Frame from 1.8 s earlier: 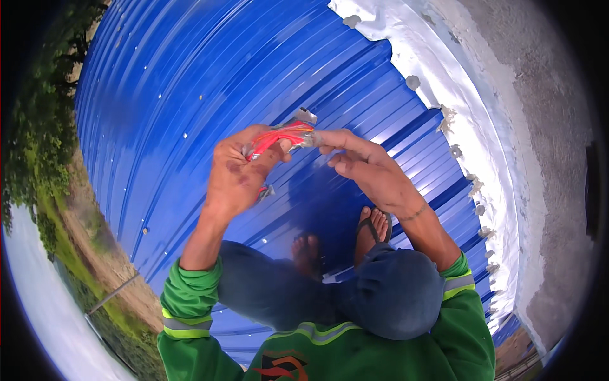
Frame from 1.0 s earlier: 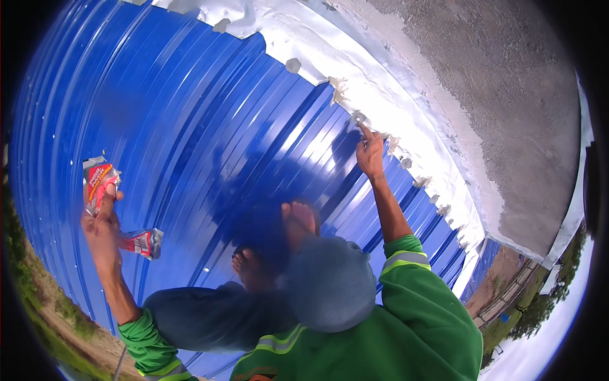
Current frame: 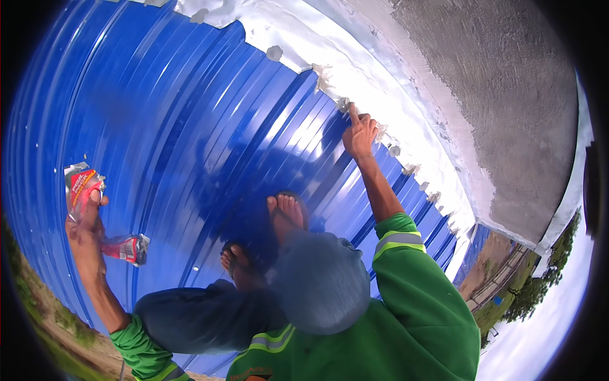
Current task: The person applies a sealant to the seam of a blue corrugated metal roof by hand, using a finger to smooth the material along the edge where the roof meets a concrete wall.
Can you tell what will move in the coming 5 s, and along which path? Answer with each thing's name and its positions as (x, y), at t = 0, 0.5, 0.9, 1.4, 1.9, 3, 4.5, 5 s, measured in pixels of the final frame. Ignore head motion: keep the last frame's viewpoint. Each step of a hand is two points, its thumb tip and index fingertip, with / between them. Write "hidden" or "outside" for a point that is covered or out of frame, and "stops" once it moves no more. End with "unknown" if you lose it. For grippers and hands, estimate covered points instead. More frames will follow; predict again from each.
red and silver sealant pouch: (85, 193) (90, 195) (88, 202) (89, 202) (94, 191) (113, 186) (93, 186) (96, 185)
left hand: (94, 194)/(100, 201) (100, 197)/(104, 199) (98, 203)/(102, 207) (97, 202)/(102, 208) (104, 193)/(107, 197) (120, 182)/(124, 175) (106, 183)/(112, 189) (106, 190)/(111, 195)
right hand: (352, 130)/(353, 104) (336, 128)/(344, 102) (345, 127)/(342, 103) (350, 136)/(351, 108) (343, 134)/(346, 106) (258, 164)/(233, 141) (337, 141)/(336, 119) (342, 135)/(346, 109)

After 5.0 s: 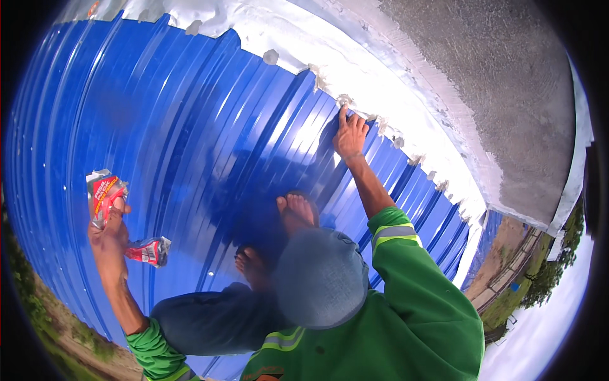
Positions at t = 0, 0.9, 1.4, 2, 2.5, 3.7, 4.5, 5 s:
right hand: (343, 131)/(344, 105) (346, 125)/(341, 104) (340, 135)/(343, 106) (346, 121)/(340, 98) (358, 129)/(349, 106) (353, 128)/(348, 105) (350, 119)/(342, 95) (348, 130)/(348, 105)

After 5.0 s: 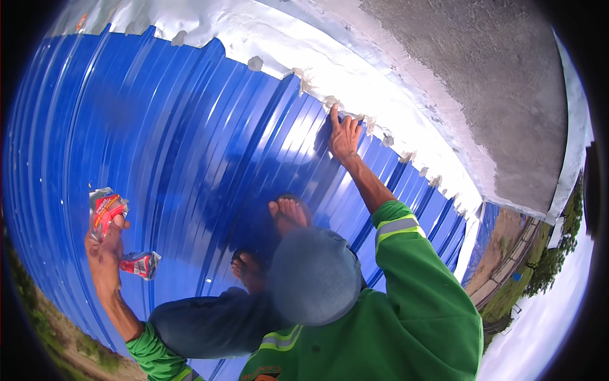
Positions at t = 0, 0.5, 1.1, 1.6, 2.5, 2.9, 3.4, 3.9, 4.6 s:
red and silver sealant pouch: (108, 212) (104, 211) (103, 212) (102, 214) (102, 210) (101, 208) (101, 211) (95, 204) (115, 199)
left hand: (116, 215)/(119, 217) (114, 214)/(115, 208) (111, 216)/(112, 209) (110, 220)/(110, 211) (110, 215)/(112, 209) (109, 215)/(111, 211) (109, 215)/(110, 213) (103, 207)/(105, 200) (119, 203)/(120, 196)
right hand: (337, 131)/(335, 106) (329, 136)/(336, 109) (346, 130)/(327, 109) (357, 125)/(342, 102) (353, 104)/(327, 92) (357, 119)/(341, 97) (338, 134)/(328, 108) (338, 144)/(330, 115) (332, 132)/(332, 107)

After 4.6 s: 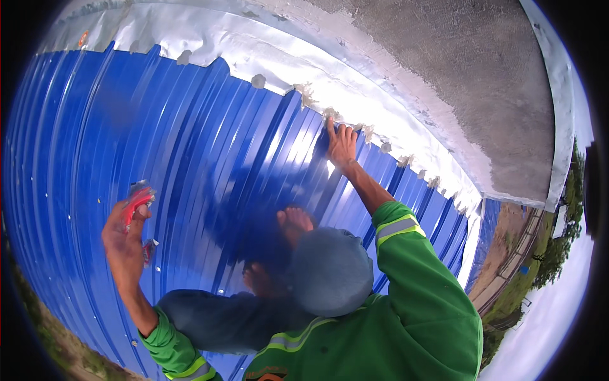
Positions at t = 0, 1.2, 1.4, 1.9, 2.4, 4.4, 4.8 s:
red and silver sealant pouch: (137, 204) (204, 148) (223, 133) (176, 108) (104, 92) (187, 139) (176, 148)
left hand: (142, 206)/(141, 201) (213, 149)/(216, 143) (235, 133)/(244, 129) (120, 66)/(146, 47) (131, 97)/(143, 67) (178, 157)/(193, 149) (169, 158)/(183, 146)
right hand: (334, 142)/(332, 119) (355, 210)/(359, 186) (357, 213)/(364, 189) (236, 163)/(254, 59) (165, 131)/(234, 7) (290, 84)/(342, 0) (280, 111)/(253, 65)

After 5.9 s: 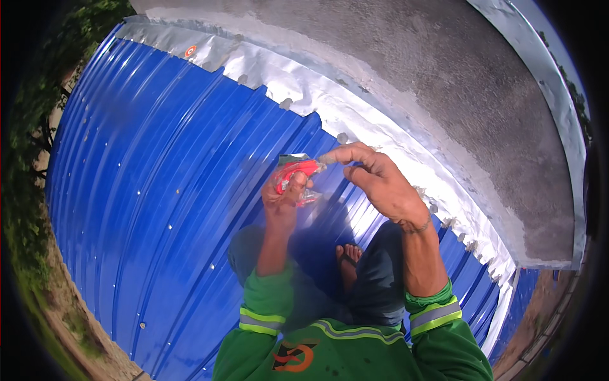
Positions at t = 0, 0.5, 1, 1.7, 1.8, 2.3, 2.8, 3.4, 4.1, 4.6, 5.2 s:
red and silver sealant pouch: (295, 173) (304, 173) (298, 165) (225, 150) (224, 156) (217, 174) (219, 181) stops
left hand: (299, 174)/(304, 168) (306, 173)/(310, 167) (301, 165)/(298, 164) (226, 154)/(225, 157) (227, 159)/(225, 162) (220, 177)/(219, 179) (223, 185)/(221, 189) (225, 186)/(222, 194) stops
right hand: (350, 174)/(329, 163) (356, 176)/(335, 165) (380, 192)/(357, 182) (427, 226)/(433, 215) (428, 223)/(432, 212) (426, 230)/(434, 213) (418, 223)/(428, 216) (417, 221)/(430, 207) (420, 220)/(433, 208) (425, 228)/(434, 213) (414, 226)/(425, 213)

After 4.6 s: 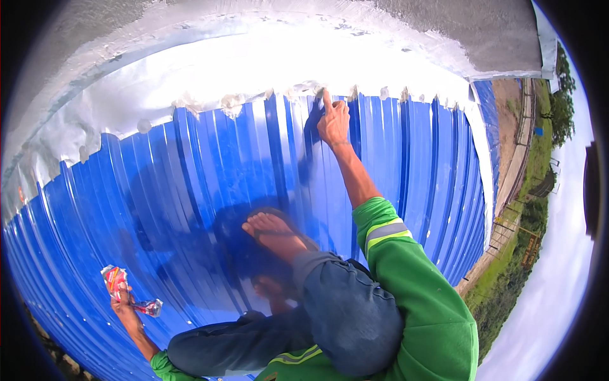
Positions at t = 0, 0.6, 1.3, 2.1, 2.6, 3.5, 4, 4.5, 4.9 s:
red and silver sealant pouch: (116, 284) (116, 287) (114, 289) (118, 297) (118, 301) (116, 298) (120, 306) (119, 303) (118, 301)
left hand: (121, 285)/(125, 285) (121, 287)/(125, 288) (120, 289)/(122, 289) (123, 298)/(128, 299) (123, 302)/(126, 302) (121, 300)/(126, 300) (124, 306)/(131, 307) (126, 303)/(128, 304) (124, 302)/(126, 301)
right hand: (329, 116)/(327, 92) (314, 122)/(316, 98) (324, 124)/(327, 98) (337, 119)/(330, 95) (317, 111)/(324, 88) (324, 116)/(319, 91) (331, 114)/(331, 91) (324, 117)/(326, 93) (322, 115)/(321, 91)

